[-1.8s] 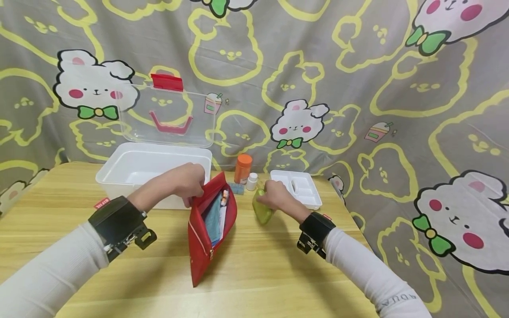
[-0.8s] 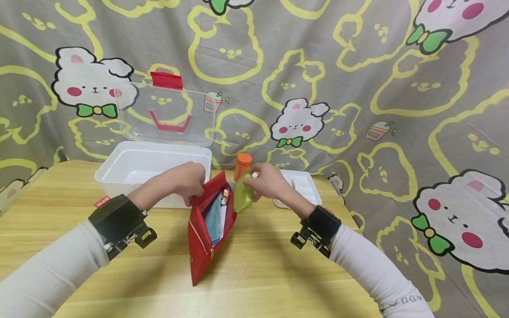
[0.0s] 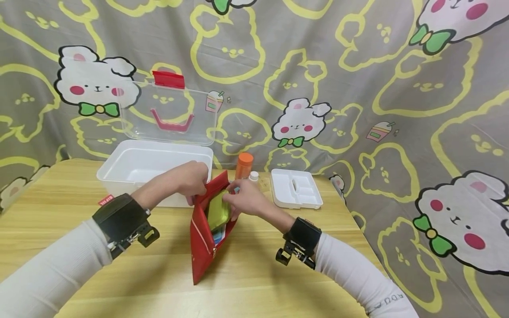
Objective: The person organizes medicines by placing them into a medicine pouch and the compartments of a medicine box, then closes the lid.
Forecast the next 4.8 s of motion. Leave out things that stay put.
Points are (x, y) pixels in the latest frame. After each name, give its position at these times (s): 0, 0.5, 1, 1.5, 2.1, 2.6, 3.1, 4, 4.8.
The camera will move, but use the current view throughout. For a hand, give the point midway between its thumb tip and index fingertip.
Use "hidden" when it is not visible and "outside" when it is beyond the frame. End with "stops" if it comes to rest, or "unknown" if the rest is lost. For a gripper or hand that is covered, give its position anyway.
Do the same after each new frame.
red zipper pouch: (210, 226) (210, 227) (208, 227) (207, 227) (210, 225) (209, 224) (211, 223) (219, 214) (228, 201)
yellow-green case: (218, 212) (215, 216) (210, 216) (209, 218) (210, 217) (209, 221) (212, 224) (226, 214) (232, 199)
left hand: (198, 194) (199, 194) (195, 193) (193, 194) (192, 193) (191, 193) (194, 196) (199, 206) (188, 188)
right hand: (224, 197) (217, 205) (210, 208) (211, 206) (227, 180) (224, 184) (234, 188) (257, 192) (272, 193)

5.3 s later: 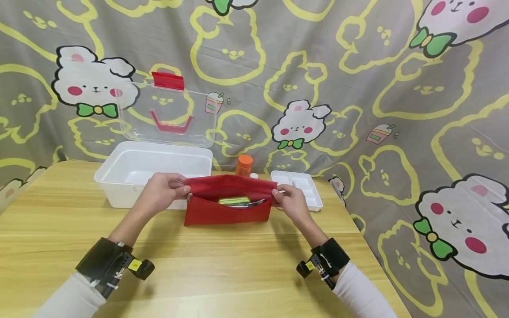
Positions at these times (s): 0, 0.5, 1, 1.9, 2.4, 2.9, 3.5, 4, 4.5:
right hand: (273, 193) (271, 187) (242, 177) (192, 206) (192, 207) (193, 205) (195, 199) (211, 197) (227, 196)

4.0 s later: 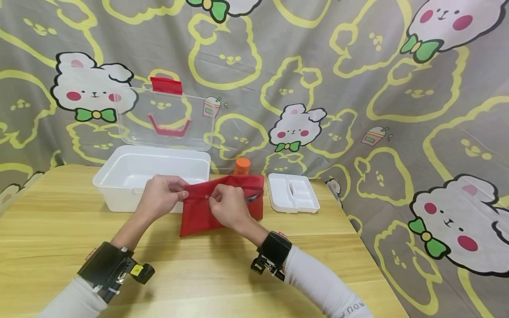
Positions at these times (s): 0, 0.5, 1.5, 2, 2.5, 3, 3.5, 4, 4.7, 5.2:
red zipper pouch: (222, 205) (220, 206) (217, 204) (216, 204) (217, 205) (217, 206) (217, 207) (215, 207) (197, 147) (168, 126)
left hand: (186, 192) (184, 190) (175, 190) (173, 190) (175, 191) (174, 193) (175, 198) (171, 194) (145, 125) (112, 95)
right hand: (209, 200) (225, 198) (264, 197) (267, 197) (267, 197) (262, 197) (261, 200) (259, 198) (248, 143) (221, 123)

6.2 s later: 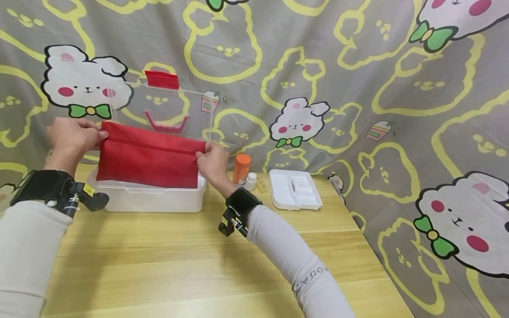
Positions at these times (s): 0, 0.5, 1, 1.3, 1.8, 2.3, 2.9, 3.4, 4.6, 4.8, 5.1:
red zipper pouch: (150, 157) (151, 163) (152, 170) (152, 173) (152, 175) (153, 176) (158, 175) stops
left hand: (98, 128) (98, 140) (101, 158) (103, 162) (106, 164) (110, 165) (115, 164) (135, 151) (215, 174) (218, 176) (222, 176)
right hand: (199, 152) (200, 156) (196, 163) (195, 164) (196, 163) (194, 167) (203, 160) (244, 156) (297, 186) stops

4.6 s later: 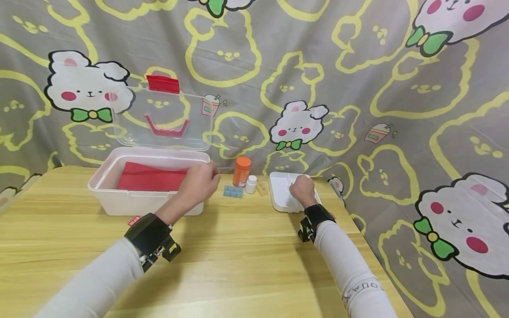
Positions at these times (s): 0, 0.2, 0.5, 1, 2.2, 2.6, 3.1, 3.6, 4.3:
white compartment tray: (294, 192) (294, 192) (295, 195) (293, 205) (250, 227) (238, 228) stops
left hand: (216, 177) (219, 179) (223, 179) (233, 186) (216, 216) (206, 221) stops
right hand: (297, 188) (298, 188) (299, 191) (296, 202) (249, 220) (236, 221) (233, 221) (235, 203) (238, 193)

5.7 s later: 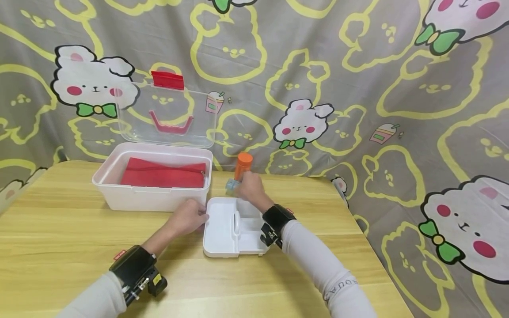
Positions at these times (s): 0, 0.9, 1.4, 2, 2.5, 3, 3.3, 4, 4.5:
blue blister pack: (234, 186) (249, 214) (250, 238) stops
right hand: (238, 189) (254, 219) (258, 241) (256, 243) (255, 243) (252, 229) (252, 206) (252, 174) (252, 177)

